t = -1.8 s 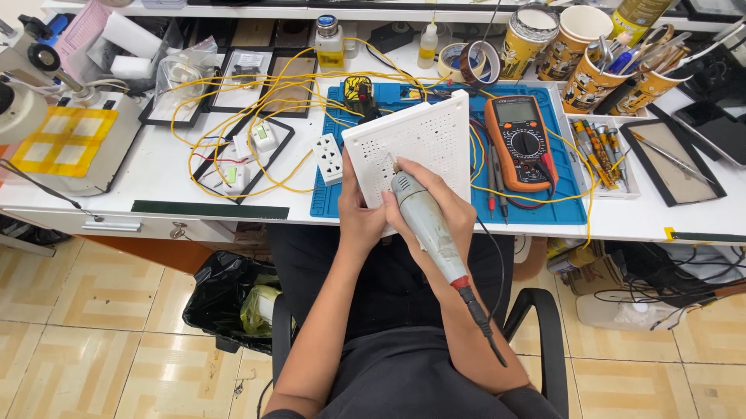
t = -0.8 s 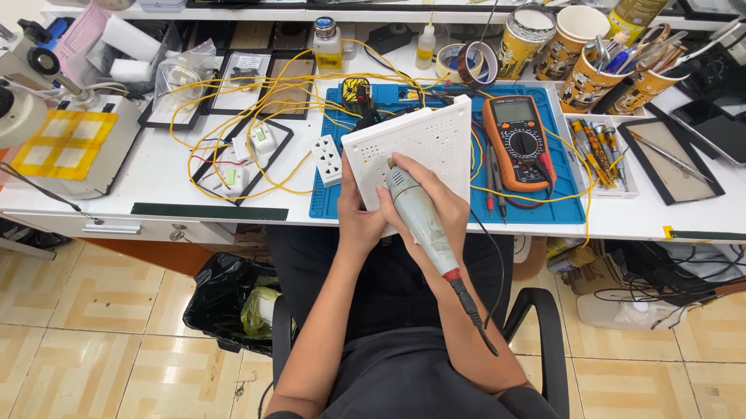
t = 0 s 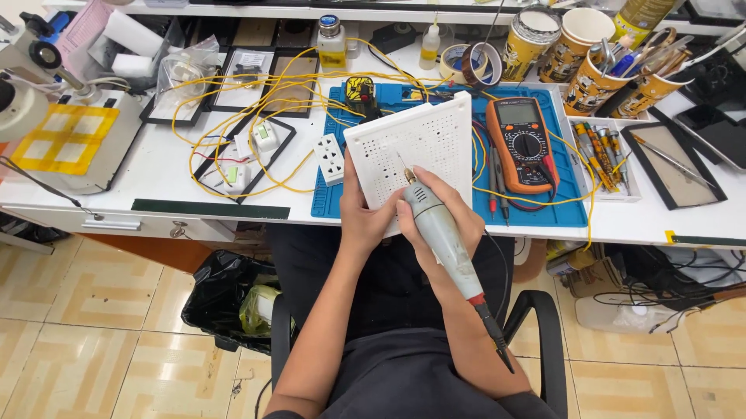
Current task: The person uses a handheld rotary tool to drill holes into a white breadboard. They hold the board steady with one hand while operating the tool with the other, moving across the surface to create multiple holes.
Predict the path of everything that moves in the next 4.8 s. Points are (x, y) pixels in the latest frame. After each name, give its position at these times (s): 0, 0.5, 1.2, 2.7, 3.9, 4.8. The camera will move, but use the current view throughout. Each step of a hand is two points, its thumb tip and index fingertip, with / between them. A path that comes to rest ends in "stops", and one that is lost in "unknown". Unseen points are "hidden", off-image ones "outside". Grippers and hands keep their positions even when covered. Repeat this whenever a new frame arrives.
gray corded rotary tool: (443, 239) (440, 235) (436, 220) (453, 208) (454, 214) (453, 219)
right hand: (401, 198)/(416, 172) (396, 195)/(413, 169) (396, 193)/(407, 156) (400, 177)/(426, 155) (404, 183)/(428, 164) (405, 188)/(429, 167)

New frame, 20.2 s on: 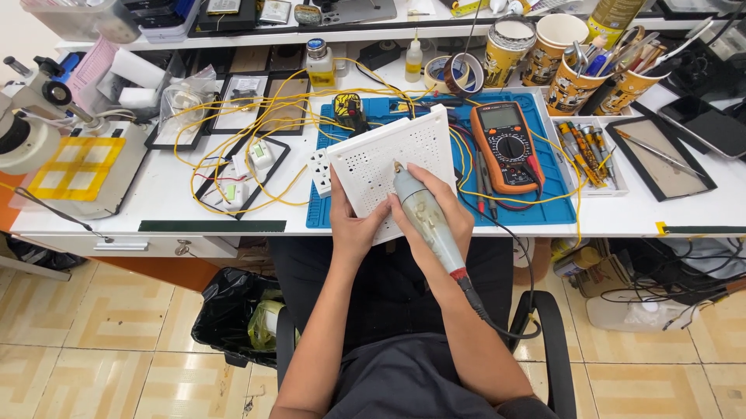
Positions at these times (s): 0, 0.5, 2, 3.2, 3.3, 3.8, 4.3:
gray corded rotary tool: (428, 221) (447, 236) (442, 226) (437, 219) (434, 214) (442, 228) (454, 228)
right hand: (391, 195)/(410, 168) (401, 202)/(423, 179) (402, 196)/(423, 173) (398, 189)/(418, 166) (398, 185)/(418, 161) (403, 192)/(423, 173) (412, 193)/(434, 175)

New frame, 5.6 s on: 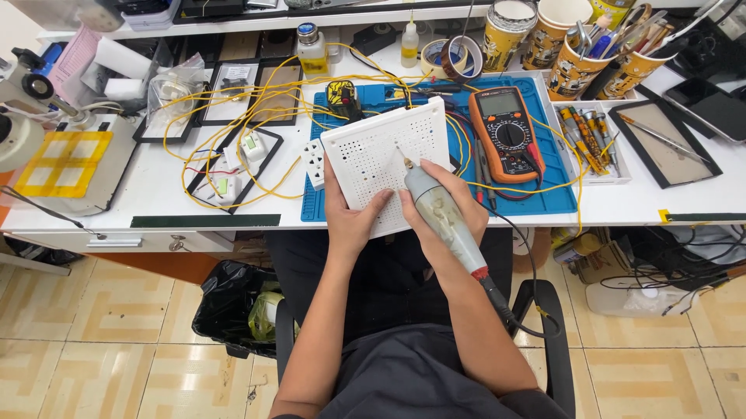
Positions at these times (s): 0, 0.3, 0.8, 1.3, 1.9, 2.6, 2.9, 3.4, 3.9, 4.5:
gray corded rotary tool: (444, 220) (438, 219) (433, 218) (434, 217) (449, 227) (444, 219) (445, 209) (419, 222) (433, 205) (458, 219)
right hand: (402, 186)/(423, 164) (398, 187)/(417, 164) (397, 188)/(415, 163) (398, 186)/(417, 161) (407, 187)/(429, 168) (403, 185)/(423, 163) (402, 178)/(423, 154) (390, 188)/(401, 161) (397, 179)/(414, 150) (415, 180)/(434, 165)

